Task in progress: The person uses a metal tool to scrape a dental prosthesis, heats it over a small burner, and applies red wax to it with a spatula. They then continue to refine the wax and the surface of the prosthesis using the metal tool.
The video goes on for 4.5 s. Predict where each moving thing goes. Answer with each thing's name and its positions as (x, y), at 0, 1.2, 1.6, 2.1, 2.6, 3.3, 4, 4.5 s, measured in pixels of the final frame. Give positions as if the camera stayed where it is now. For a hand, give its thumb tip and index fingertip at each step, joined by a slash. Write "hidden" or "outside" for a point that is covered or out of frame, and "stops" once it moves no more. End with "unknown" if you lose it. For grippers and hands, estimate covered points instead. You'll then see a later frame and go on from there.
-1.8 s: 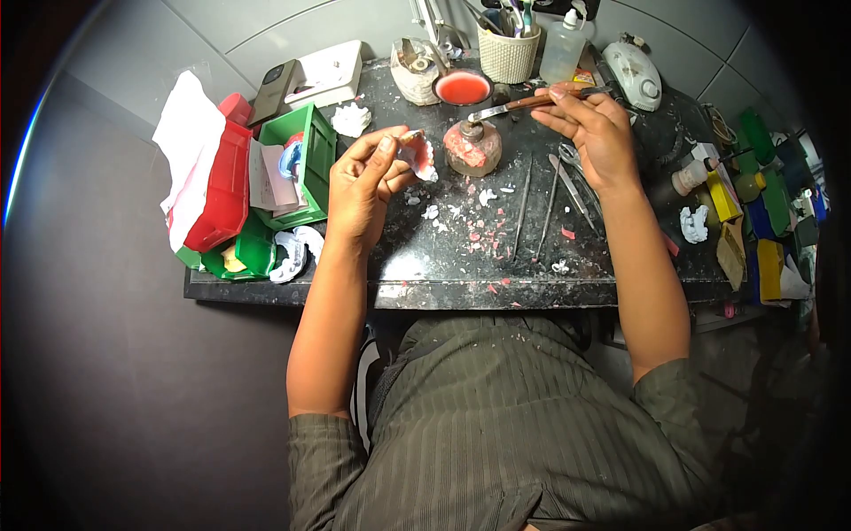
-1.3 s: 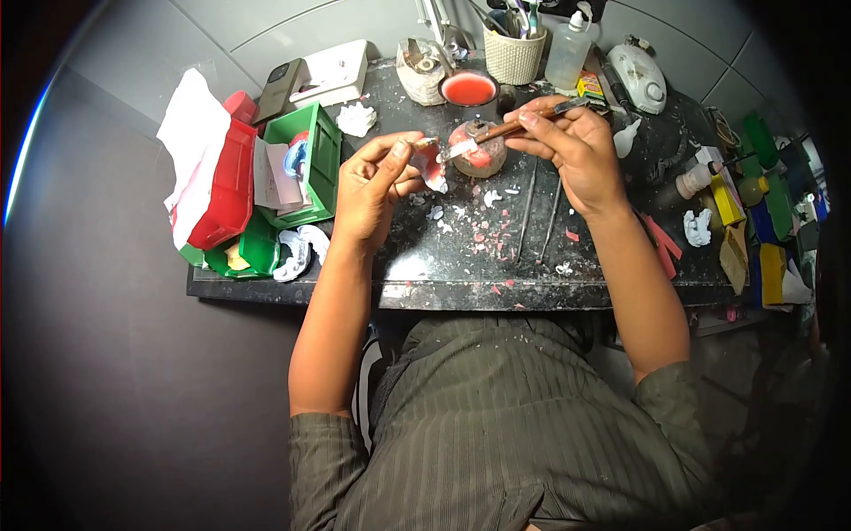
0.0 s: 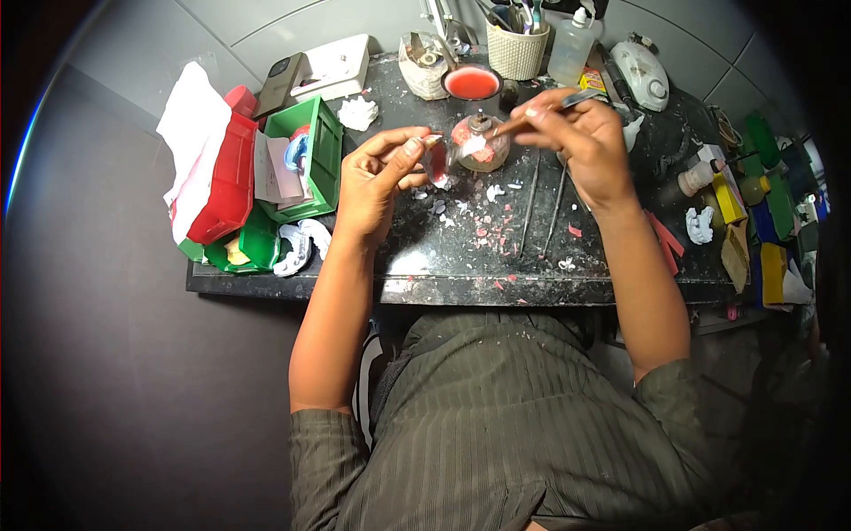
pink wax denture on white dental cast: (435, 159) (431, 158) (431, 159) (430, 160) (429, 162) (428, 162) (400, 101) (406, 110)
wax spatula with wooden handle: (527, 121) (509, 130) (506, 136) (511, 132) (510, 130) (513, 130) (561, 78) (549, 83)
left hand: (416, 145)/(423, 132) (410, 141)/(422, 133) (411, 140)/(422, 132) (411, 140)/(422, 134) (407, 137)/(424, 135) (406, 137)/(423, 135) (372, 83)/(404, 87) (416, 118)/(408, 93)
right hand: (540, 111)/(532, 103) (525, 116)/(515, 113) (519, 120)/(512, 115) (523, 121)/(516, 115) (522, 119)/(516, 111) (526, 118)/(519, 111) (582, 77)/(573, 69) (579, 80)/(568, 70)

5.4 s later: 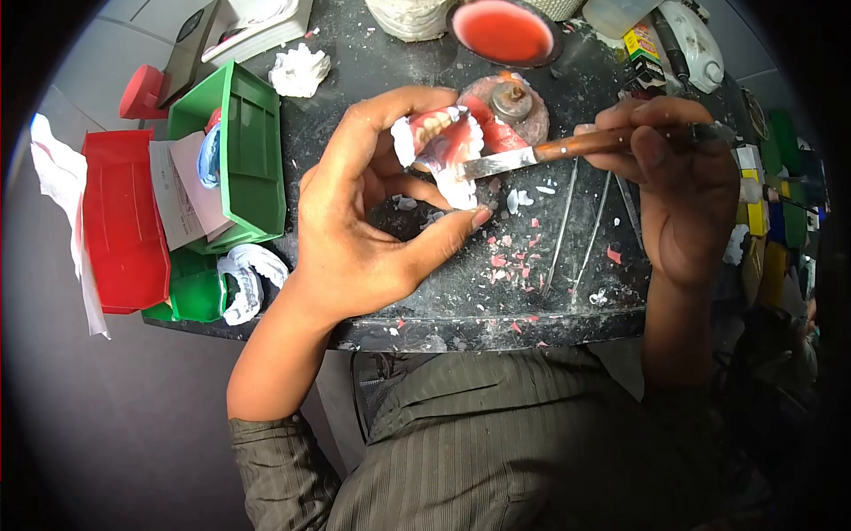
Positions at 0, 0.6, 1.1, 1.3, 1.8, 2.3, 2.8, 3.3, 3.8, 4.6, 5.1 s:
pink wax denture on white dental cast: (440, 150) (445, 155) (451, 160) (455, 164) (456, 164) (460, 169) (469, 180) (468, 178) (423, 140) (447, 155) (447, 157)
wax spatula with wooden handle: (596, 142) (602, 148) (588, 150) (590, 151) (596, 157) (591, 168) (590, 166) (587, 170) (630, 105) (591, 164) (596, 168)
left hand: (472, 217)/(441, 62) (475, 222)/(449, 69) (477, 224)/(463, 95) (478, 224)/(469, 97) (469, 220)/(477, 91) (468, 220)/(477, 104) (460, 217)/(497, 120) (457, 215)/(491, 119) (462, 199)/(426, 85) (457, 209)/(450, 94) (457, 211)/(451, 95)
right hand: (659, 138)/(633, 106) (667, 145)/(646, 111) (644, 142)/(625, 111) (639, 144)/(621, 113) (648, 152)/(628, 122) (643, 155)/(624, 122) (627, 158)/(612, 127) (632, 162)/(616, 132) (695, 120)/(669, 90) (640, 171)/(630, 127) (646, 173)/(638, 133)

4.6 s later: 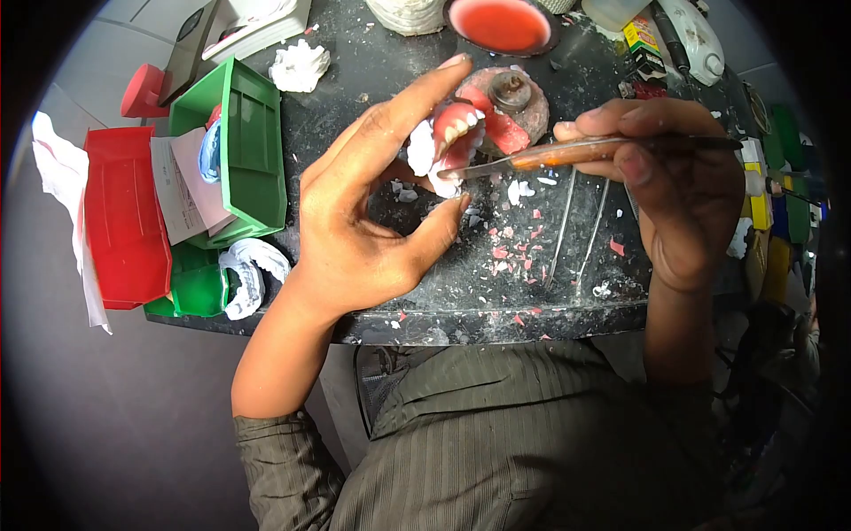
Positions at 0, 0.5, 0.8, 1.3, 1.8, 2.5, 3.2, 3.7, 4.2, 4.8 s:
pink wax denture on white dental cast: (445, 143) (445, 145) (439, 139) (432, 126) (432, 122) (436, 126) (436, 122) (433, 115) (434, 130) (442, 140)
wax spatula with wooden handle: (590, 150) (595, 154) (601, 134) (654, 63) (638, 80) (598, 109) (614, 102) (640, 57) (611, 97) (593, 118)
left hand: (457, 198)/(447, 82) (456, 200)/(448, 82) (464, 201)/(434, 73) (476, 198)/(406, 83) (474, 196)/(404, 80) (473, 206)/(410, 78) (469, 198)/(413, 78) (427, 154)/(424, 89) (391, 129)/(435, 102) (403, 141)/(440, 113)
right hand: (640, 156)/(629, 112) (646, 158)/(637, 117) (667, 134)/(644, 97) (703, 79)/(680, 59) (694, 90)/(663, 69) (661, 113)/(637, 80) (685, 107)/(658, 77) (695, 77)/(669, 57) (681, 99)/(651, 78) (655, 120)/(634, 86)

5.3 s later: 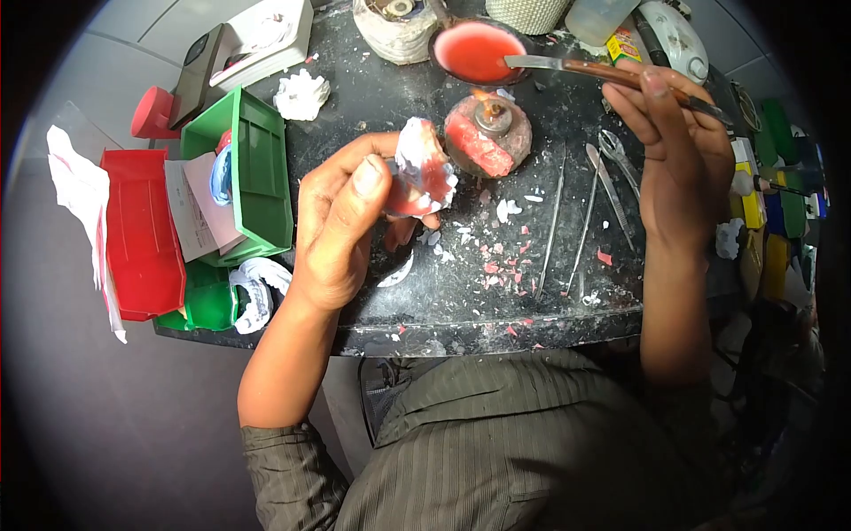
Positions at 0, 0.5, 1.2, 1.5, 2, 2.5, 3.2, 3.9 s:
pink wax denture on white dental cast: (422, 170) (421, 175) (425, 184) (423, 183) (417, 179) (429, 170) (432, 171) (435, 188)
wax spatula with wooden handle: (621, 77) (566, 123) (571, 123) (569, 133) (598, 104) (603, 99) (598, 103) (571, 117)
left hand: (366, 154)/(426, 146) (353, 146)/(431, 158) (377, 163)/(434, 173) (365, 159)/(432, 173) (362, 164)/(431, 153) (402, 206)/(427, 135) (415, 209)/(430, 135) (394, 201)/(443, 160)
right hand: (661, 83)/(641, 69) (629, 114)/(608, 94) (617, 125)/(598, 99) (619, 125)/(600, 100) (657, 103)/(630, 89) (656, 100)/(628, 81) (655, 102)/(626, 84) (633, 115)/(605, 87)

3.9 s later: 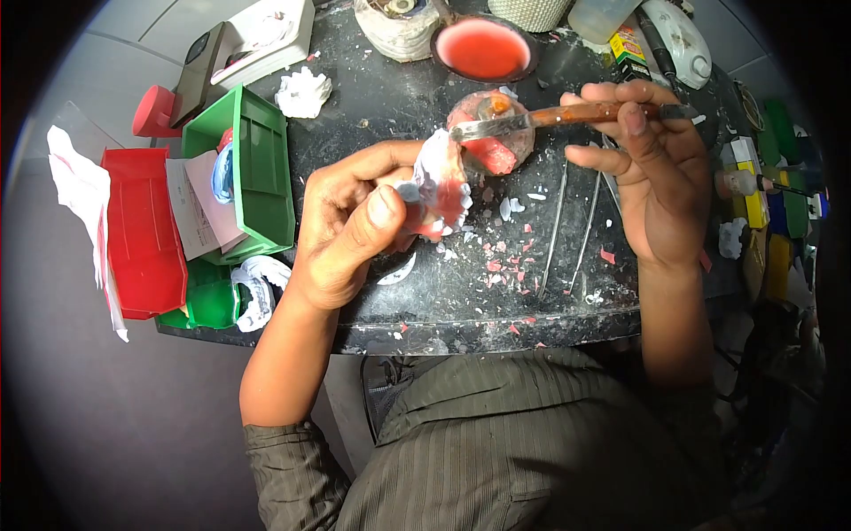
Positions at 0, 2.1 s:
pink wax denture on white dental cast: (437, 186) (434, 169)
wax spatula with wooden handle: (574, 114) (600, 72)
left hand: (396, 199)/(446, 157) (401, 204)/(433, 133)
right hand: (637, 113)/(609, 84) (651, 76)/(629, 62)

